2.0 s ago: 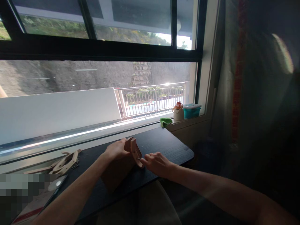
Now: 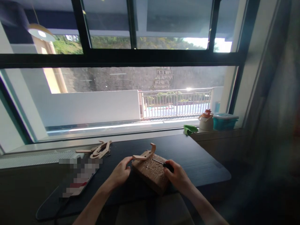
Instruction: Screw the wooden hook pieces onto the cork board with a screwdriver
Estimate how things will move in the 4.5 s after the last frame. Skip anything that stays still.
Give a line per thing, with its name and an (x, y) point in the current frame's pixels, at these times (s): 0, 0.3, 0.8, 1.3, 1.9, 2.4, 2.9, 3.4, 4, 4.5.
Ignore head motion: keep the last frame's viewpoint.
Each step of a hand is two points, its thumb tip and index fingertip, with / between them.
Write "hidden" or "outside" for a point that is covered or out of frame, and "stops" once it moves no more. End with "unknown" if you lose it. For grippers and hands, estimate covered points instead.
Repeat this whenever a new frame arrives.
brown cork board: (153, 173) (160, 169) (159, 167) (164, 165) (165, 166) (164, 168) (164, 170) (166, 173) stops
curved wooden hook piece: (145, 156) (147, 165) (157, 169) (160, 171) stops
small black-handled screwdriver: (165, 165) (170, 148) (167, 153) (182, 162) (179, 158) (169, 162) (161, 164) (157, 166) stops
left hand: (129, 169)/(135, 160) (137, 183)/(142, 175) (142, 166)/(143, 156) (157, 182)/(157, 164) (157, 182)/(156, 165) (156, 178)/(156, 171) (155, 176)/(155, 173) (155, 176)/(156, 173) (157, 179)/(156, 171) (157, 178)/(156, 168)
right hand: (165, 167)/(163, 164) (172, 153)/(169, 151) (167, 154)/(165, 152) (175, 163)/(174, 158) (173, 162)/(173, 159) (172, 167)/(166, 161) (164, 165)/(161, 166) (159, 166)/(159, 164) (154, 164)/(152, 162) (154, 165)/(153, 162)

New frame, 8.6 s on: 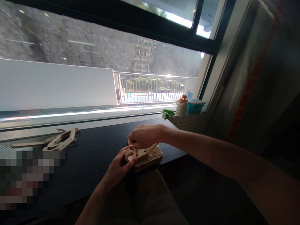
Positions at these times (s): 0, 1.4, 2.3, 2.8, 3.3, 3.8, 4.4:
right hand: (135, 147)/(135, 147) (132, 144)/(131, 141) (127, 145)/(127, 142) (127, 144)/(129, 143) (132, 138)/(135, 138) (128, 138)/(131, 136) (129, 143)/(130, 141)

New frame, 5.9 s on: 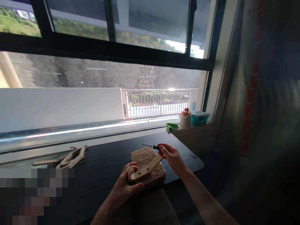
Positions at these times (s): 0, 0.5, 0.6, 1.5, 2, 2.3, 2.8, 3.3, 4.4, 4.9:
curved wooden hook piece: (145, 171) (144, 169) (144, 169) (149, 164) stops
small black-handled screwdriver: (155, 148) (161, 144) (162, 146) (160, 151) stops
left hand: (142, 184)/(138, 171) (140, 183)/(135, 161) (131, 177)/(129, 159) unknown
right hand: (160, 146)/(157, 146) (164, 145)/(163, 144) (164, 147)/(164, 147) (163, 151)/(162, 150) stops

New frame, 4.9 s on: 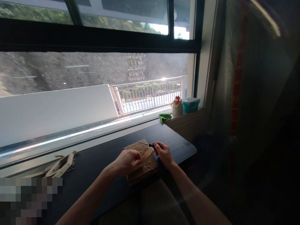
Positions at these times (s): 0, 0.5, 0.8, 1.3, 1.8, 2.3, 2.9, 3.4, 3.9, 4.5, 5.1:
curved wooden hook piece: (144, 158) (144, 158) (144, 158) (138, 162) (133, 164) (135, 164) (139, 160) stops
small black-handled screwdriver: (151, 146) (150, 144) (156, 143) (152, 150) (147, 148) (150, 158) (151, 158) (151, 158) (146, 147) (141, 149) (138, 149)
left hand: (138, 161)/(140, 164) (140, 160)/(141, 163) (139, 161)/(139, 163) (137, 155)/(138, 157) (136, 155)/(138, 156) (136, 157)/(137, 158) (137, 161)/(138, 164) (139, 161)/(139, 164) (138, 160)/(137, 165) (139, 161)/(137, 165) (137, 162)/(135, 166)
right hand: (155, 143)/(152, 145) (154, 143)/(153, 144) (156, 149)/(153, 145) (148, 157)/(146, 156) (144, 152)/(140, 149) (145, 161)/(146, 158) (145, 162)/(146, 157) (146, 163)/(147, 156) (145, 147)/(145, 144) (140, 149)/(139, 149) (138, 149)/(136, 149)

